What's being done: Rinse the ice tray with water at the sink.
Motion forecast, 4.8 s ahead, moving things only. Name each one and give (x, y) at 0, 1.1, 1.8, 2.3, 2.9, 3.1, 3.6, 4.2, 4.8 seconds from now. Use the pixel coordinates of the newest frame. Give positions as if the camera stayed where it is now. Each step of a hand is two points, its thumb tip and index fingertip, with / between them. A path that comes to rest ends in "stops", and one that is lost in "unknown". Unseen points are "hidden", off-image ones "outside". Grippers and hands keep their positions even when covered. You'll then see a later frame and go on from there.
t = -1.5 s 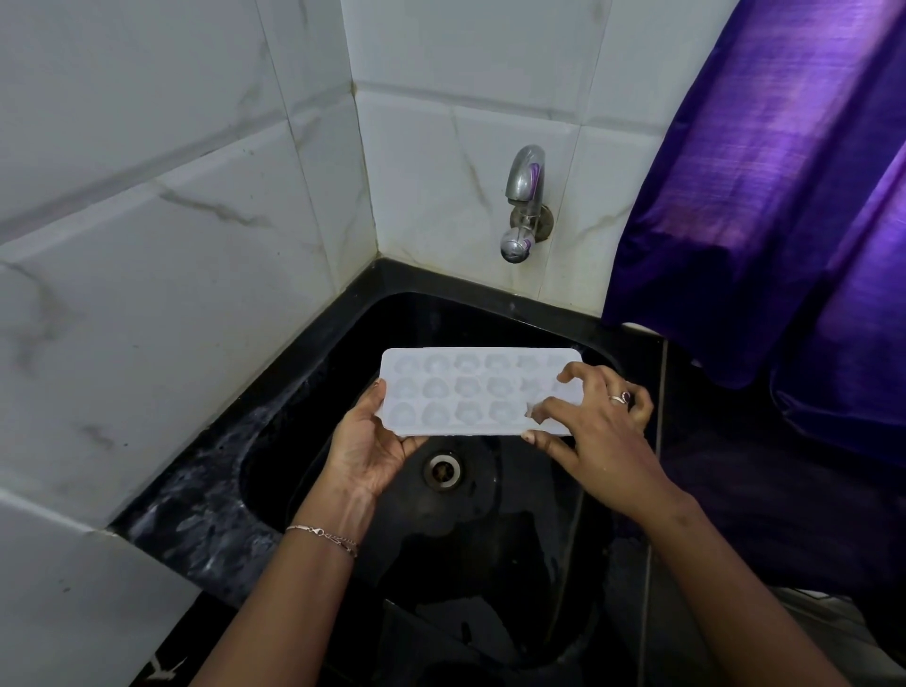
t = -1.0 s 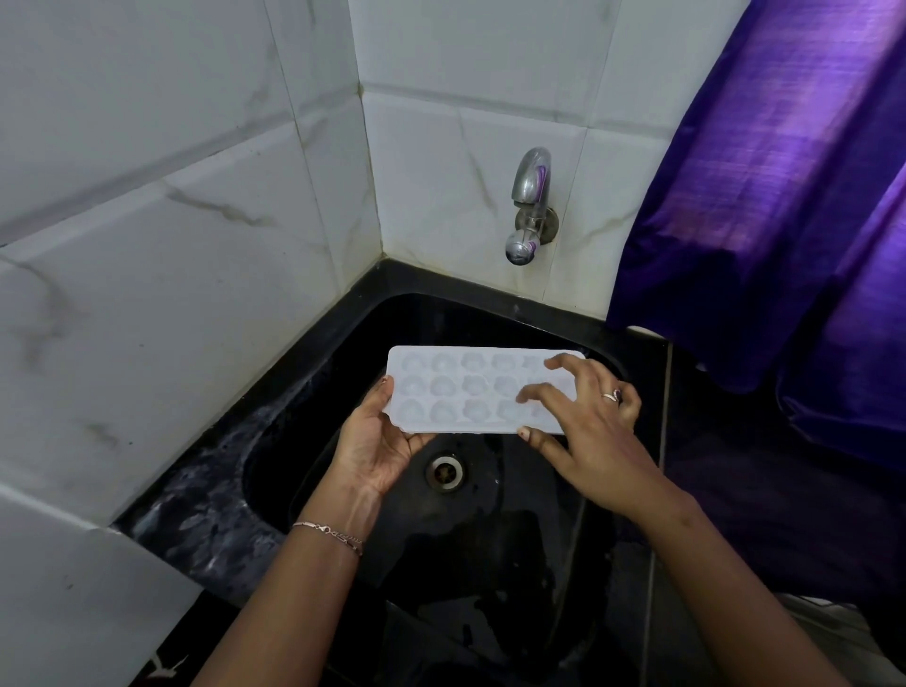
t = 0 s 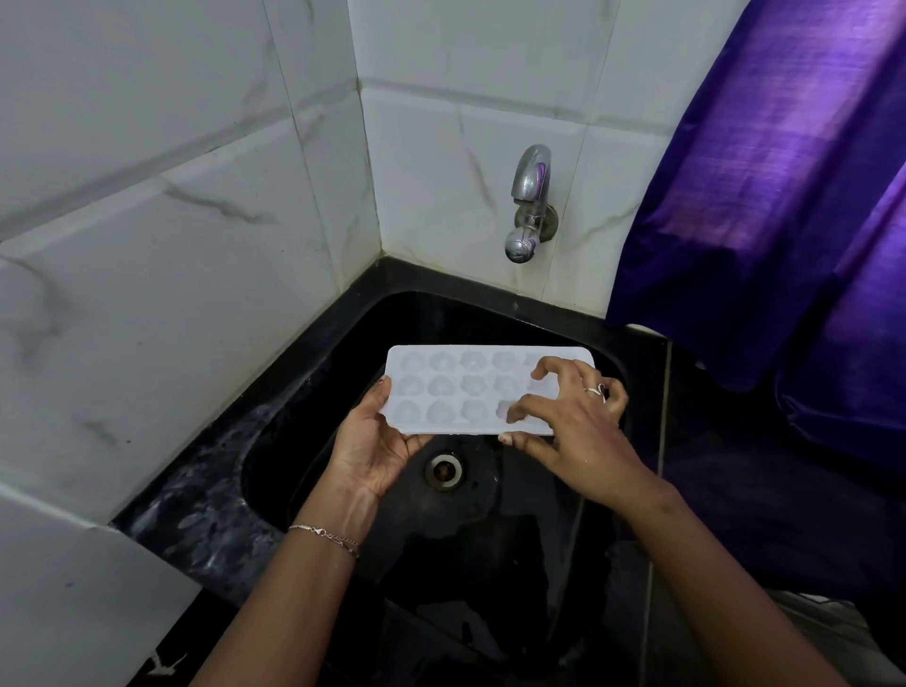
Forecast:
white plastic ice tray: (494, 390) (497, 386) (512, 383) (517, 379) (519, 378) (521, 380) (520, 382) (481, 399) (454, 411)
left hand: (394, 380)/(416, 375) (393, 375)/(419, 371) (406, 371)/(435, 369) (412, 367)/(439, 364) (415, 364)/(445, 363) (417, 369)/(446, 367) (413, 371)/(441, 370) (384, 387)/(406, 382) (366, 387)/(383, 378)
right hand: (504, 435)/(507, 421) (469, 434)/(472, 416) (449, 431)/(446, 413) (461, 423)/(464, 409) (461, 446)/(424, 412) (448, 438)/(433, 413) (422, 421)/(424, 415) (490, 395)/(494, 390) (560, 398)/(546, 387)

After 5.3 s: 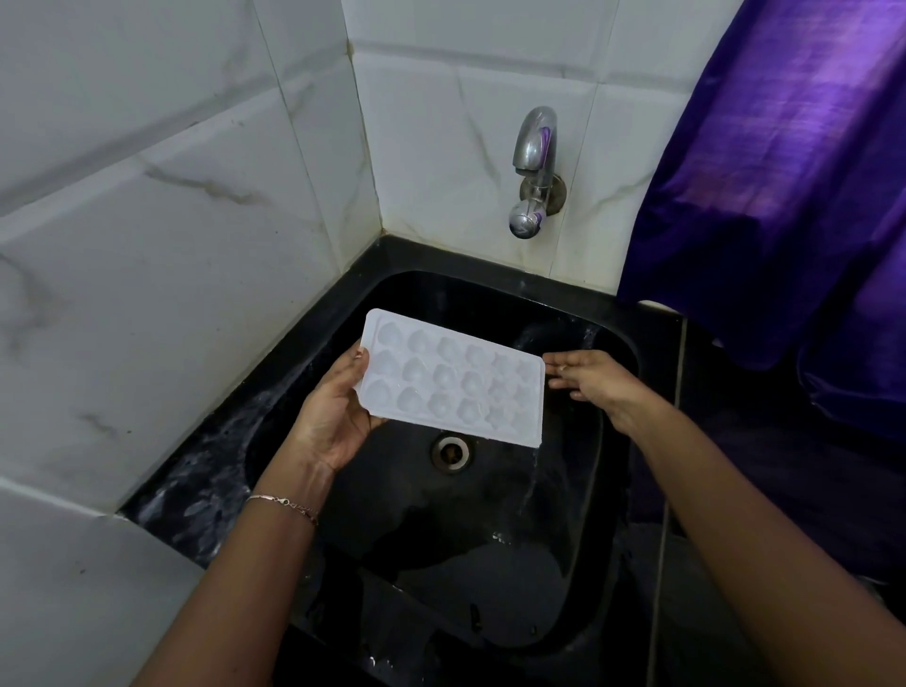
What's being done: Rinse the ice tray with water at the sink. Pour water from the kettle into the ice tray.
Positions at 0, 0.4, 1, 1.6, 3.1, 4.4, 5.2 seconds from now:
white plastic ice tray: (453, 378) (453, 365) (458, 343) (473, 323) (499, 372) (778, 554) (822, 602)
left hand: (368, 351)/(389, 339) (380, 335)/(400, 319) (402, 313)/(418, 292) (425, 307)/(453, 279) (476, 408)/(528, 396) (659, 491)/(670, 477) (712, 545)/(700, 530)
right hand: (562, 369)/(543, 362) (563, 370)/(542, 361) (566, 359)/(549, 350) (565, 350)/(557, 337) (599, 325)/(560, 357) outside outside

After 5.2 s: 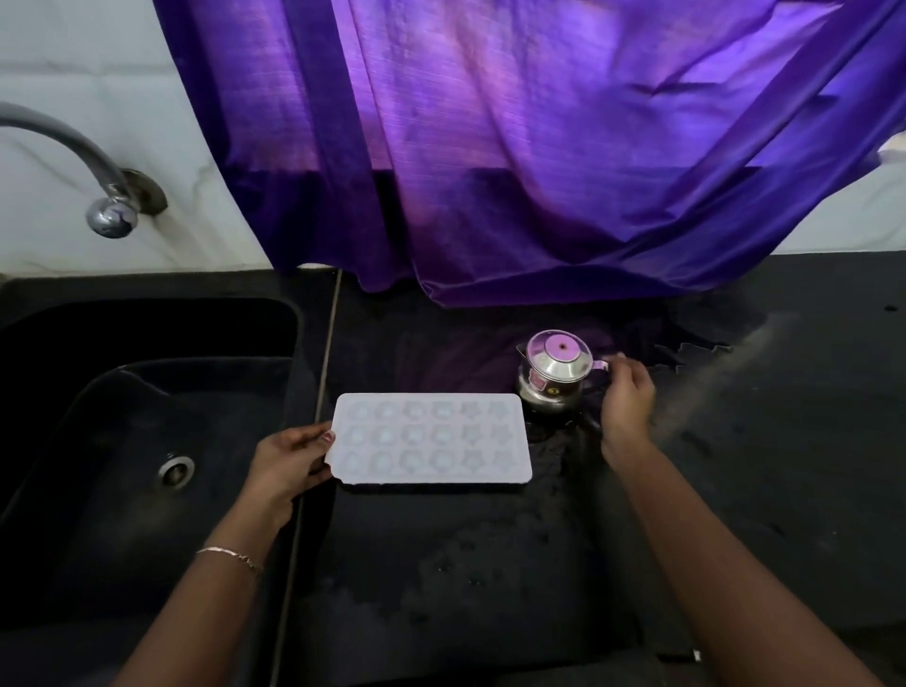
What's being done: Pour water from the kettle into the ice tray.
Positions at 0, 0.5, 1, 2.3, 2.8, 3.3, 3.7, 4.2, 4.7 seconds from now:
white plastic ice tray: (429, 438) (428, 437) (434, 441) (435, 491) stops
small steel kettle with lid: (555, 371) (556, 371) (577, 391) (568, 452) (560, 447) stops
left hand: (334, 435)/(336, 428) (331, 441)/(334, 426) (333, 451)/(335, 432) (328, 498)/(330, 478) stops
right hand: (614, 356)/(602, 362) (599, 335)/(589, 358) (609, 354)/(609, 357) (600, 401)/(615, 423) (593, 400)/(601, 420) (588, 402)/(591, 416) (586, 401)/(597, 416) stops

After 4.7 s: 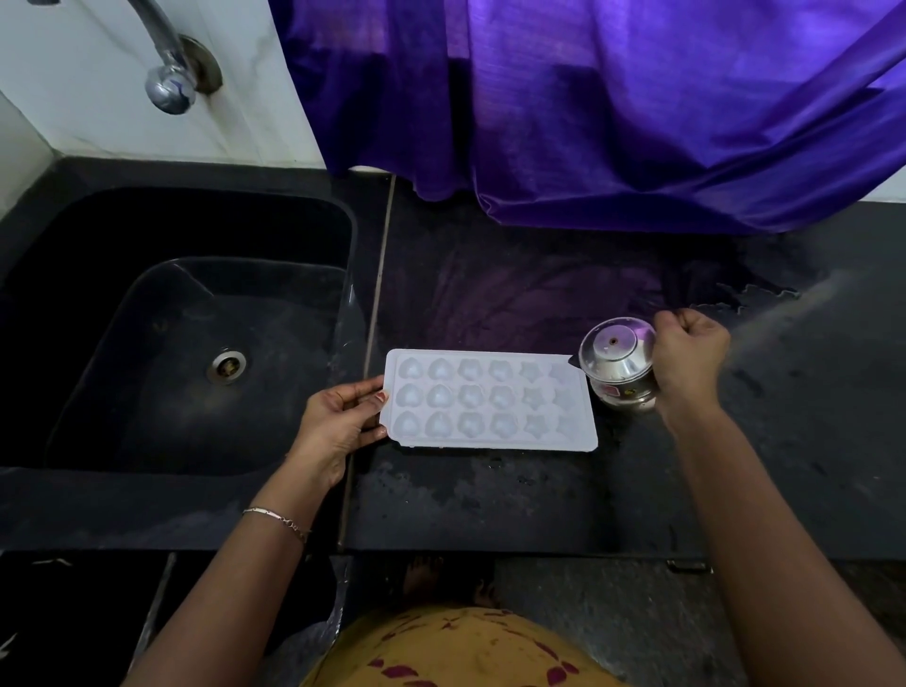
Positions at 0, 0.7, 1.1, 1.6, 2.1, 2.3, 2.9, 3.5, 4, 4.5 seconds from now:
small steel kettle with lid: (620, 363) (603, 350) (596, 351) (595, 351) (585, 347) (575, 347) (564, 345) (563, 342) (538, 340) (530, 339)
right hand: (658, 324)/(670, 336) (640, 306)/(658, 322) (630, 306)/(642, 321) (627, 309)/(640, 328) (621, 303)/(637, 315) (607, 300)/(610, 311) (595, 294)/(612, 309) (595, 296)/(611, 308) (566, 288)/(578, 301) (554, 286)/(572, 303)

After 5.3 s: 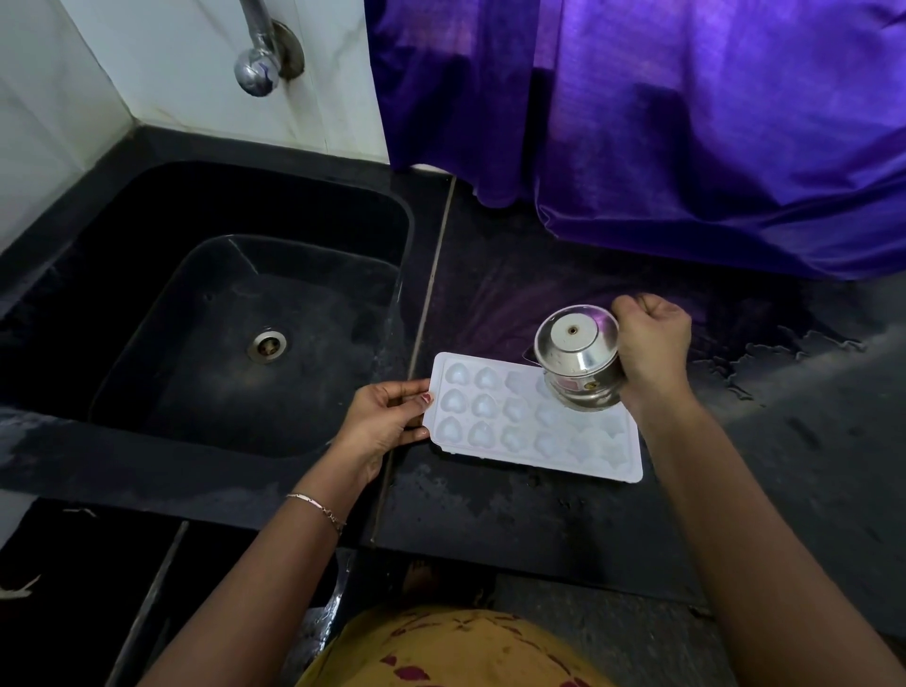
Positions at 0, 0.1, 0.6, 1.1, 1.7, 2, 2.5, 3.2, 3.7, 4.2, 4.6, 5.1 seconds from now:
small steel kettle with lid: (579, 356) (571, 351) (557, 346) (556, 346) (554, 344) (549, 340) (525, 339) (519, 338) (562, 346) (690, 422) (705, 432) (693, 431)
right hand: (613, 311)/(636, 324) (603, 307)/(625, 320) (588, 295)/(610, 315) (584, 293)/(608, 313) (584, 290)/(609, 311) (582, 292)/(604, 306) (553, 285)/(577, 304) (546, 284)/(566, 303) (597, 306)/(615, 315) (739, 388)/(764, 406) (760, 401)/(781, 422) (742, 400)/(756, 417)

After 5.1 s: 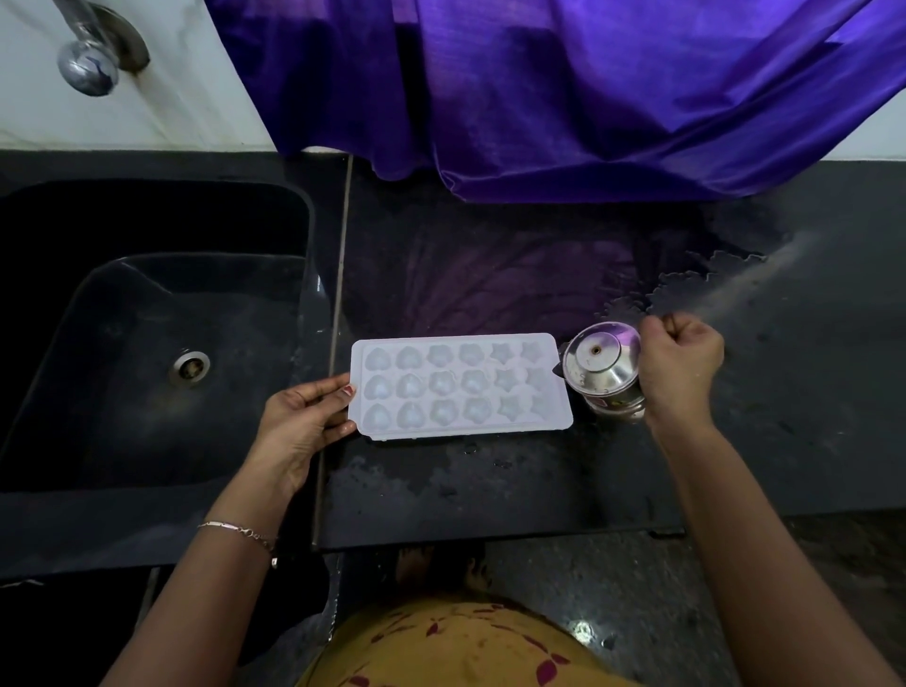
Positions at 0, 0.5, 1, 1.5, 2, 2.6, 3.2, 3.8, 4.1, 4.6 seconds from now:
small steel kettle with lid: (607, 368) (602, 366) (599, 364) (585, 360) (572, 357) (572, 356) (540, 347) stops
right hand: (647, 329)/(659, 344) (640, 324)/(652, 342) (636, 322)/(645, 338) (627, 315)/(625, 329) (608, 310)/(620, 329) (607, 309)/(617, 329) (573, 297)/(581, 316) (565, 292)/(586, 313) (566, 288)/(586, 310) (564, 296)/(571, 308)

